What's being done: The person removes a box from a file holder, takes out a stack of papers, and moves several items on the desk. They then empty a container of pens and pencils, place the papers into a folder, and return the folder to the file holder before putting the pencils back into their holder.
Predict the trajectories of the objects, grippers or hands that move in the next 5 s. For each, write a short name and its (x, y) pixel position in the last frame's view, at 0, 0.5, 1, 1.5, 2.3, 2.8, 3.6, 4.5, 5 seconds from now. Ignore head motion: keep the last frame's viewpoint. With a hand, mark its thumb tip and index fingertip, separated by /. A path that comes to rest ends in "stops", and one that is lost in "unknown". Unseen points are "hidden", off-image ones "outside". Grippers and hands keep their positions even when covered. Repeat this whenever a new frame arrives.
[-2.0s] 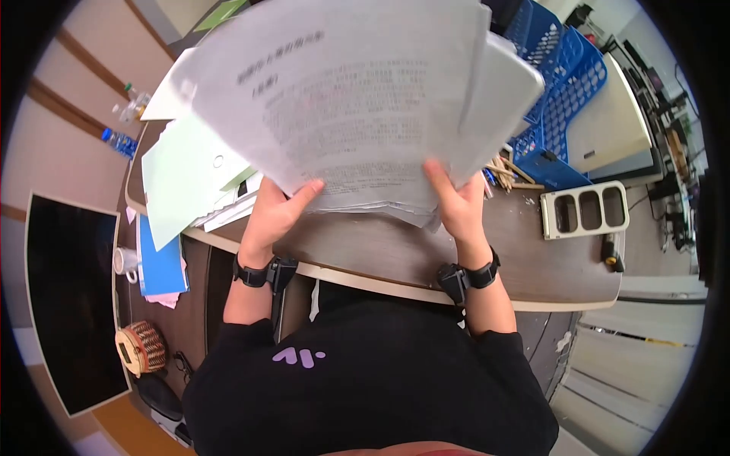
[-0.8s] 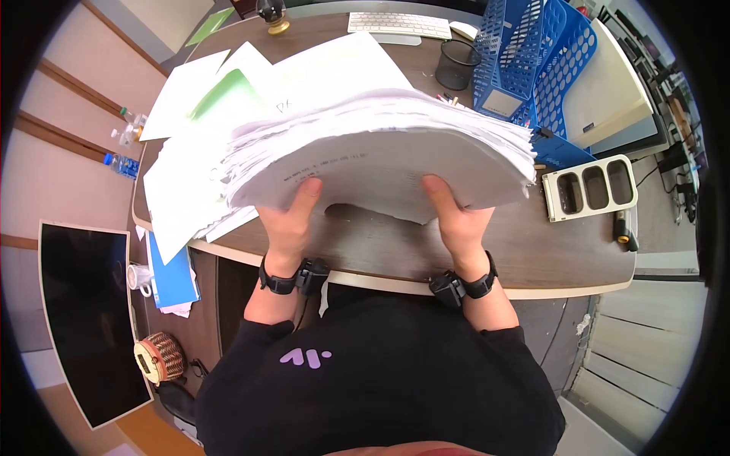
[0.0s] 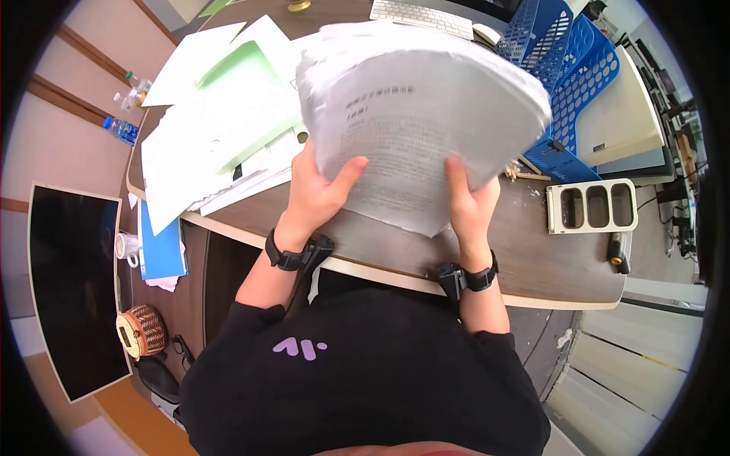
stack of printed white papers: (408, 131) (405, 154) (418, 145) (430, 151) (423, 146) (429, 141) (436, 141) (429, 142) (425, 149)
left hand: (361, 155)/(349, 131) (330, 127)/(363, 126) (368, 213)/(371, 204) (366, 212)/(367, 211) (375, 222)/(377, 208) (376, 214)/(376, 203) (380, 210)/(377, 199) (377, 211)/(372, 194) (366, 153)/(362, 126)
right hand: (448, 160)/(454, 145) (462, 144)/(453, 132) (478, 145)/(471, 130) (528, 98)/(504, 78) (506, 72)/(505, 52) (516, 73)/(513, 52) (526, 73)/(525, 55) (527, 77)/(524, 56) (519, 78)/(516, 57)

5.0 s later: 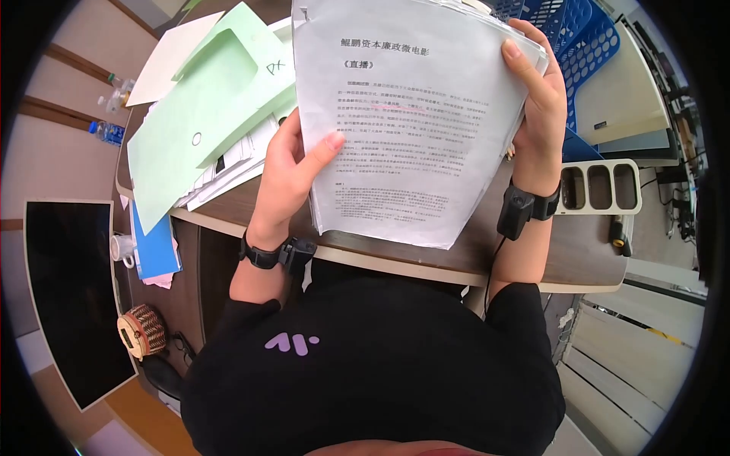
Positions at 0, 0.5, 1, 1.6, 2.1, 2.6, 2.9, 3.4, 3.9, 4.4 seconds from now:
stack of printed white papers: (407, 128) (387, 141) (388, 125) (400, 115) (401, 122) (402, 125) (404, 121) (408, 119) stops
left hand: (340, 135)/(337, 107) (320, 126)/(331, 112) (321, 119)/(327, 100) (331, 119)/(333, 104) (333, 131)/(328, 109) (333, 127)/(329, 103) (337, 117)/(329, 97) (337, 133)/(326, 105) (329, 125)/(324, 99) (315, 117)/(335, 92)
right hand: (511, 46)/(507, 25) (479, 68)/(456, 59) (468, 121)/(460, 101) (473, 133)/(473, 111) (472, 144)/(476, 119) (472, 137)/(472, 121) (473, 129)/(472, 112) (484, 139)/(484, 123) (491, 134)/(488, 113) (502, 132)/(488, 100)

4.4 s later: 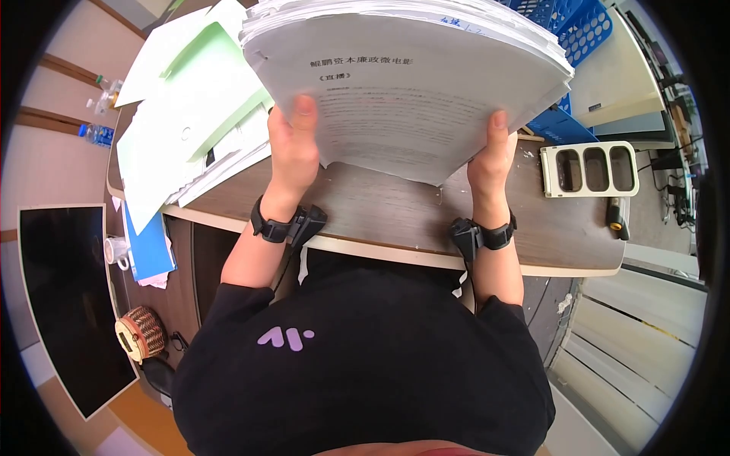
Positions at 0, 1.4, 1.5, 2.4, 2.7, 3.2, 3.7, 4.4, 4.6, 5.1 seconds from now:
left hand: (304, 98)/(325, 75) (307, 91)/(325, 73) (307, 90)/(324, 74) (315, 91)/(328, 74) (319, 99)/(325, 77) (312, 94)/(323, 78) (313, 96)/(326, 77) (315, 99)/(321, 75) (313, 102)/(323, 75) (311, 104)/(323, 80)
right hand: (497, 110)/(481, 81) (481, 110)/(469, 91) (481, 111)/(469, 92) (483, 109)/(471, 86) (478, 115)/(466, 91) (483, 112)/(469, 88) (476, 110)/(469, 94) (475, 110)/(469, 90) (478, 108)/(467, 97) (490, 106)/(489, 88)

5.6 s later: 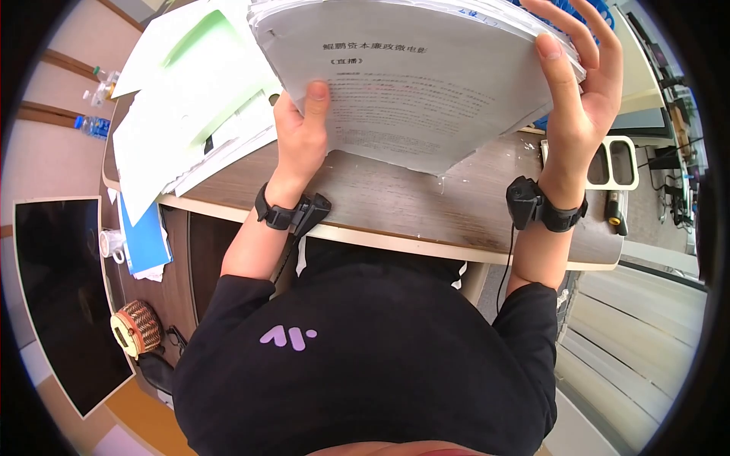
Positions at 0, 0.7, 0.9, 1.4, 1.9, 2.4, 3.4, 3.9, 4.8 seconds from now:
stack of printed white papers: (408, 82) (408, 83) (408, 83) (409, 84) (409, 83) (406, 86) (402, 100) (400, 101) (404, 87)
right hand: (544, 28)/outside (520, 35)/(514, 5) stops

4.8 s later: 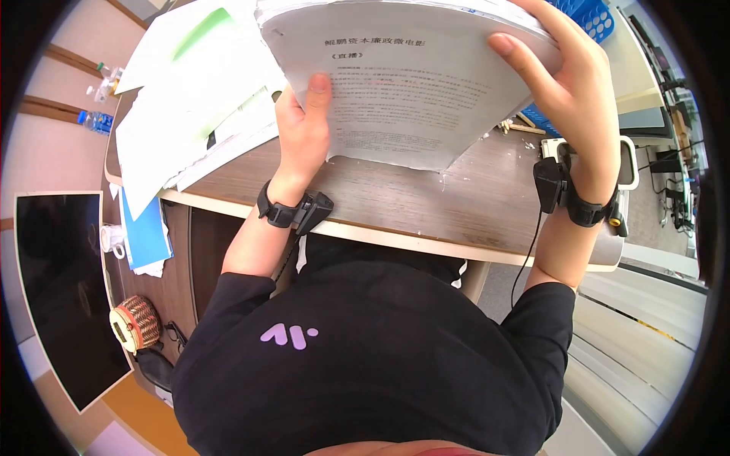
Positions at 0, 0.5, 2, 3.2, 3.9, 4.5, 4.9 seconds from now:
left hand: (319, 78)/(336, 62) (321, 79)/(336, 63) (344, 98)/(335, 76) (347, 147)/(342, 121) (333, 79)/(327, 64) (330, 74)/(322, 62) (331, 80)/(321, 66)
right hand: (488, 39)/outside (519, 39)/(553, 1) (482, 94)/(472, 76) (480, 91)/(474, 80) (472, 102)/(469, 87) (430, 145)/(431, 131) (479, 101)/(480, 83)

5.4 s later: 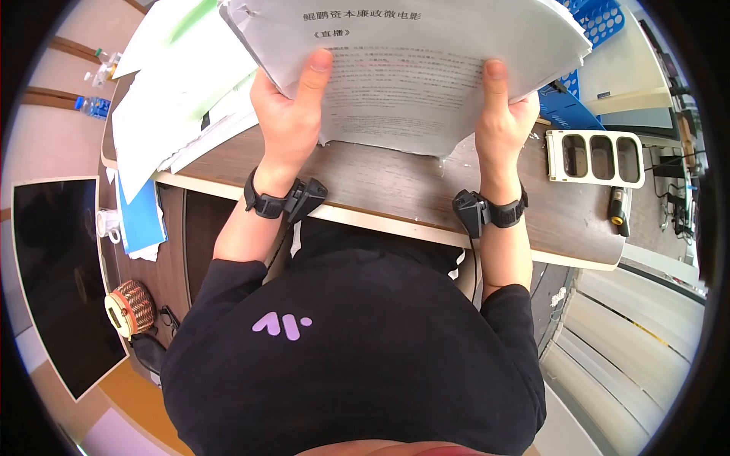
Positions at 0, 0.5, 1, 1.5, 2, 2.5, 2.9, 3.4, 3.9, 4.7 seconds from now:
stack of printed white papers: (399, 64) (402, 65) (403, 63) (396, 91) (400, 90) (338, 92) (239, 121) (199, 164) (195, 171) (241, 109)
light green box folder: (196, 72) (196, 72) (196, 72) (196, 72) (196, 72) (196, 72) (196, 72) (196, 72) (121, 178) outside
left hand: (323, 54)/(318, 38) (331, 58)/(325, 40) (345, 62)/(330, 42) (343, 55)/(336, 49) (344, 123)/(348, 112) (285, 134)/(297, 129) (209, 171)/(224, 151) (186, 217)/(195, 195) (184, 224)/(191, 203) (197, 168)/(209, 142)
right hand: (490, 59)/(485, 52) (489, 63)/(480, 50) (479, 65)/(475, 54) (466, 66)/(459, 57) (475, 63)/(461, 59) (407, 34)/(398, 39) outside/(328, 6) (278, 67)/(261, 41) (252, 54)/(233, 39) (394, 56)/(385, 19)

